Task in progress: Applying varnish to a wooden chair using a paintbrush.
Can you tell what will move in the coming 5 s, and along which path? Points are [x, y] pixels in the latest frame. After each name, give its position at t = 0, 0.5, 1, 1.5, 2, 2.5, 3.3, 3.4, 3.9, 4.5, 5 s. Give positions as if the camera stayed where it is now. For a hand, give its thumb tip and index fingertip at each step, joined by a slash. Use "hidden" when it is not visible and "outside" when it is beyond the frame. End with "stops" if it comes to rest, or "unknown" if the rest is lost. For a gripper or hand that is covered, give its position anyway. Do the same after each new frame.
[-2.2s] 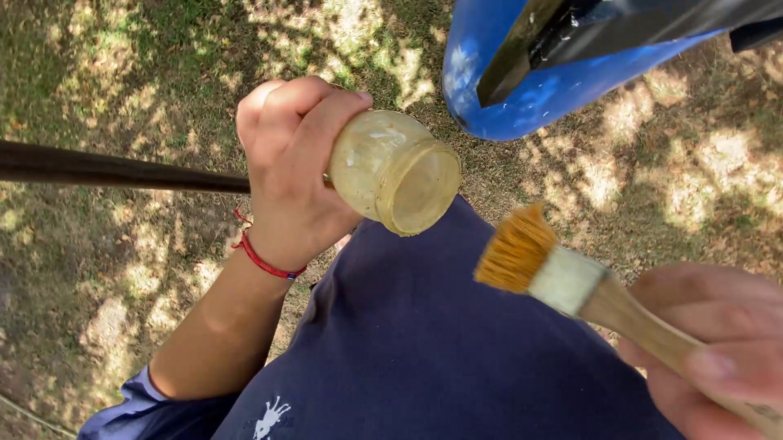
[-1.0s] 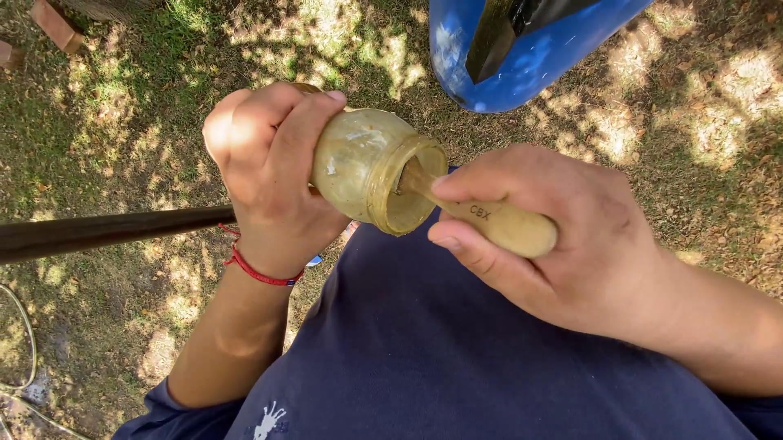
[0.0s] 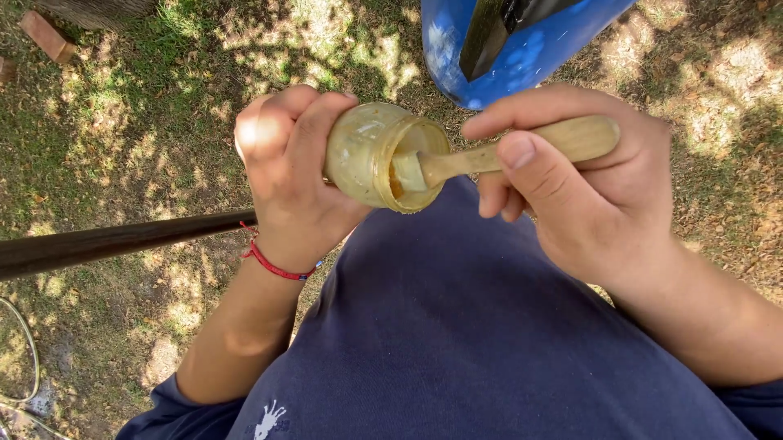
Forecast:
glass jar of varnish: [382, 156] [390, 156] [360, 188] [347, 222] [349, 230] [343, 245] [341, 268] [339, 266] [345, 263] stops
wooden-handled paintbrush: [471, 161] [497, 144] [542, 111] [524, 62] [517, 70] [494, 83] [508, 81] [524, 89] [503, 100] [495, 95] [481, 93]
left hand: [401, 148]/[346, 101] [414, 157]/[370, 111] [394, 205]/[352, 155] [378, 235]/[343, 195] [380, 241]/[348, 204] [371, 253]/[339, 219] [358, 256]/[336, 232] [358, 257]/[335, 232] [368, 262]/[342, 230] stops
right hand: [506, 131]/[472, 128] [572, 101]/[533, 112] [563, 114]/[561, 112] [538, 71]/[536, 67] [531, 92]/[528, 80] [504, 101]/[501, 93] [521, 99]/[518, 87] [534, 109]/[534, 98] [505, 117]/[504, 101] [497, 105]/[498, 96] [482, 96]/[474, 97]

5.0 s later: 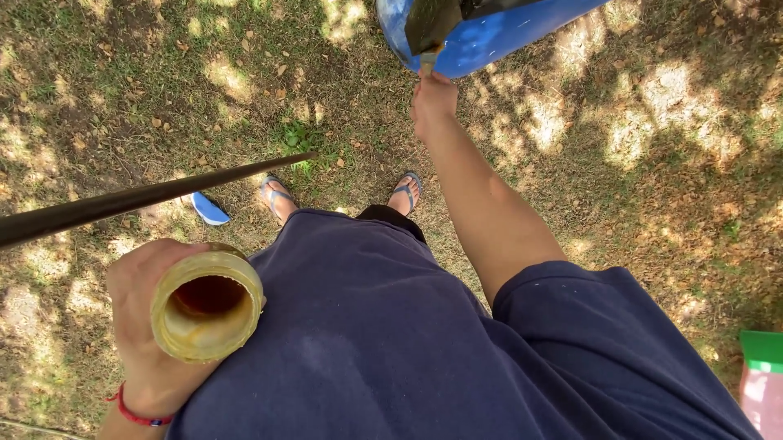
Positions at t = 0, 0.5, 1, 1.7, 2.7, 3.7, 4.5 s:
wooden-handled paintbrush: [427, 68] [426, 67] [435, 57] [447, 48] [434, 69] [477, 12] [450, 76]
left hand: [246, 295]/[200, 254] [245, 294]/[199, 253] [243, 286]/[216, 256] [255, 292]/[211, 250] [250, 289]/[210, 250] [249, 297]/[206, 252] [245, 295]/[198, 263]
right hand: [428, 73]/[418, 71] [426, 71]/[414, 71] [438, 65]/[420, 80] [452, 60]/[434, 74] [434, 90]/[416, 86] [486, 41]/[439, 62] [452, 86]/[435, 98]

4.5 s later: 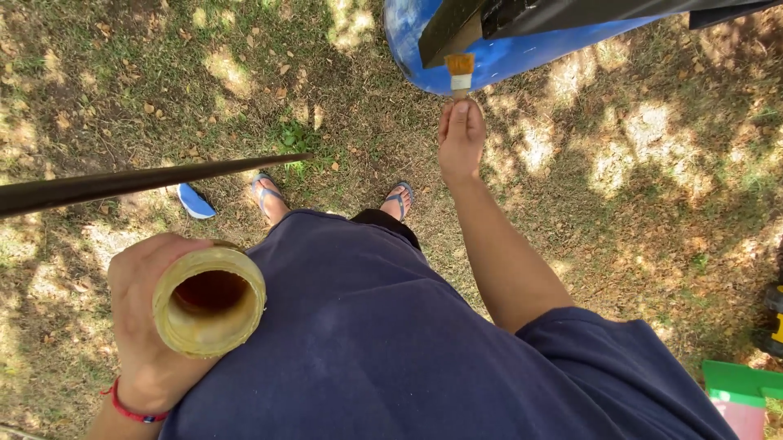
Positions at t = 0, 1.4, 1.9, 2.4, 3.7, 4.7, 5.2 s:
glass jar of varnish: [209, 299] [208, 314] [214, 317] [209, 318] [208, 305] [435, 223] [302, 228]
wooden-handled paintbrush: [460, 93] [453, 94] [451, 76] [440, 85] [389, 142] [631, 199] [557, 215]
left hand: [248, 287]/[205, 250] [273, 303]/[201, 257] [254, 296]/[207, 260] [242, 295]/[201, 261] [243, 300]/[199, 253] [459, 249]/[466, 174] [337, 263]/[321, 182]
right hand: [461, 102]/[444, 112] [457, 97]/[447, 116] [454, 79]/[443, 103] [442, 95]/[432, 107] [388, 158]/[381, 164] [609, 212]/[609, 211] [529, 235]/[535, 232]

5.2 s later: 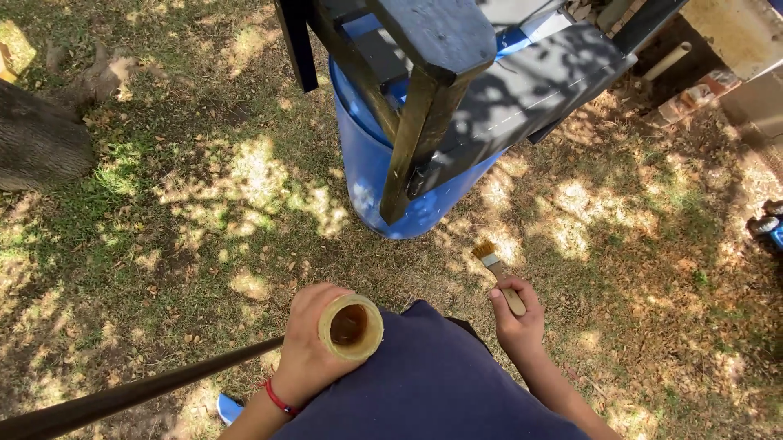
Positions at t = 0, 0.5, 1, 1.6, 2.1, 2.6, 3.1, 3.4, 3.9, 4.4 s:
glass jar of varnish: [350, 326] [340, 328] [353, 319] [356, 316] [356, 314] [366, 308] [372, 310] [373, 318] [350, 329] [342, 328]
wooden-handled paintbrush: [500, 274] [494, 276] [506, 281] [509, 287] [506, 280] [493, 287] [491, 286] [458, 202] [481, 152] [485, 143]
left hand: [375, 342]/[352, 296] [365, 347]/[344, 303] [372, 341]/[353, 289] [374, 340]/[361, 289] [377, 339]/[361, 284] [383, 335]/[370, 278] [389, 338]/[378, 280] [390, 346]/[381, 289] [367, 347]/[357, 299] [359, 346]/[350, 300]
right hand: [491, 293]/[495, 290] [490, 298]/[496, 292] [499, 302]/[502, 301] [500, 310]/[504, 306] [503, 301]/[508, 299] [489, 302]/[493, 303] [491, 299]/[493, 292] [468, 200]/[459, 205] [482, 148]/[475, 163] [492, 134]/[482, 144]

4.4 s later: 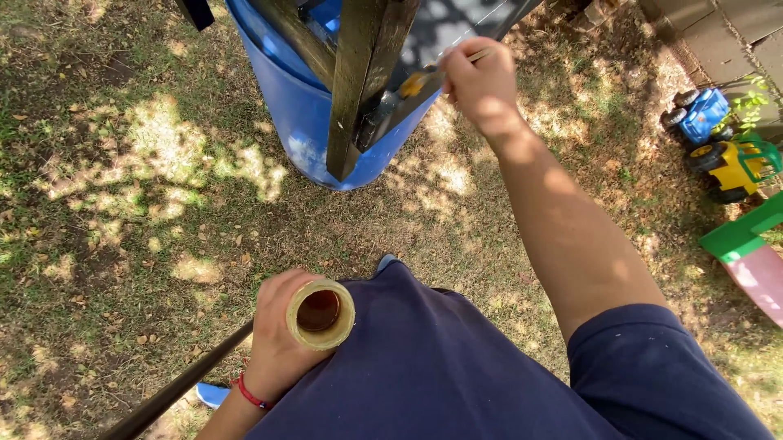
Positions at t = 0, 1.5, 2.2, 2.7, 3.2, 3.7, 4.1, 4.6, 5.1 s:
glass jar of varnish: [321, 314] [352, 268] [478, 158] [471, 158] [476, 157] [478, 153] [454, 178] [459, 162] [467, 164]
wooden-handled paintbrush: [442, 73] [518, 11] outside outside outside [508, 5] outside outside outside
left hand: [344, 327]/[323, 282] [391, 271]/[351, 232] [512, 159]/[465, 123] [506, 159]/[460, 124] [485, 145]/[463, 127] [476, 137]/[460, 125] [448, 162]/[438, 145] [456, 152]/[442, 133] [467, 149]/[449, 133]
right hand: [448, 60]/[439, 75] outside/[519, 9] outside outside outside outside/[504, 10] outside outside outside

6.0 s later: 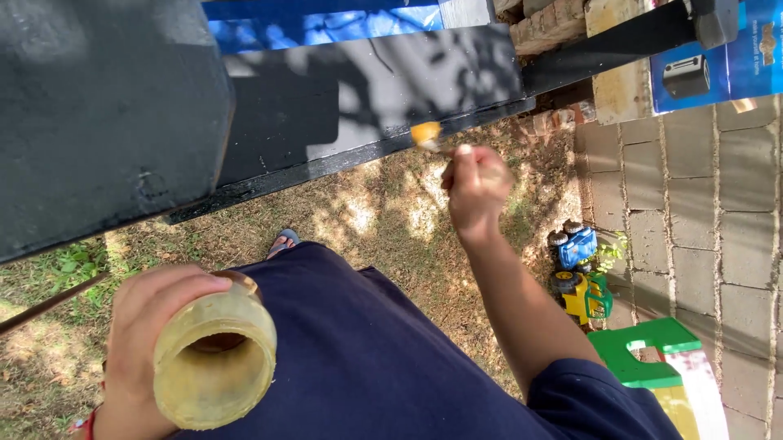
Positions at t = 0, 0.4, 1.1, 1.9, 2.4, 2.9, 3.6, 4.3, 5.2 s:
glass jar of varnish: [217, 351] [155, 383] outside outside outside outside [560, 373] [626, 218] [747, 55]
wooden-handled paintbrush: [445, 149] [349, 177] [251, 238] [105, 291] [350, 353] [408, 372] hidden hidden [605, 34]
left hand: [228, 330]/[222, 284] [183, 361]/[164, 310] outside outside outside outside/[234, 390] [564, 392]/[575, 348] [626, 245]/[631, 194] [755, 70]/[743, 35]
right hand: [471, 145]/[448, 169] [344, 184]/[344, 195] [272, 241]/[250, 259] [117, 286]/[125, 300] [344, 358]/[341, 349] [404, 377]/[398, 371] unknown

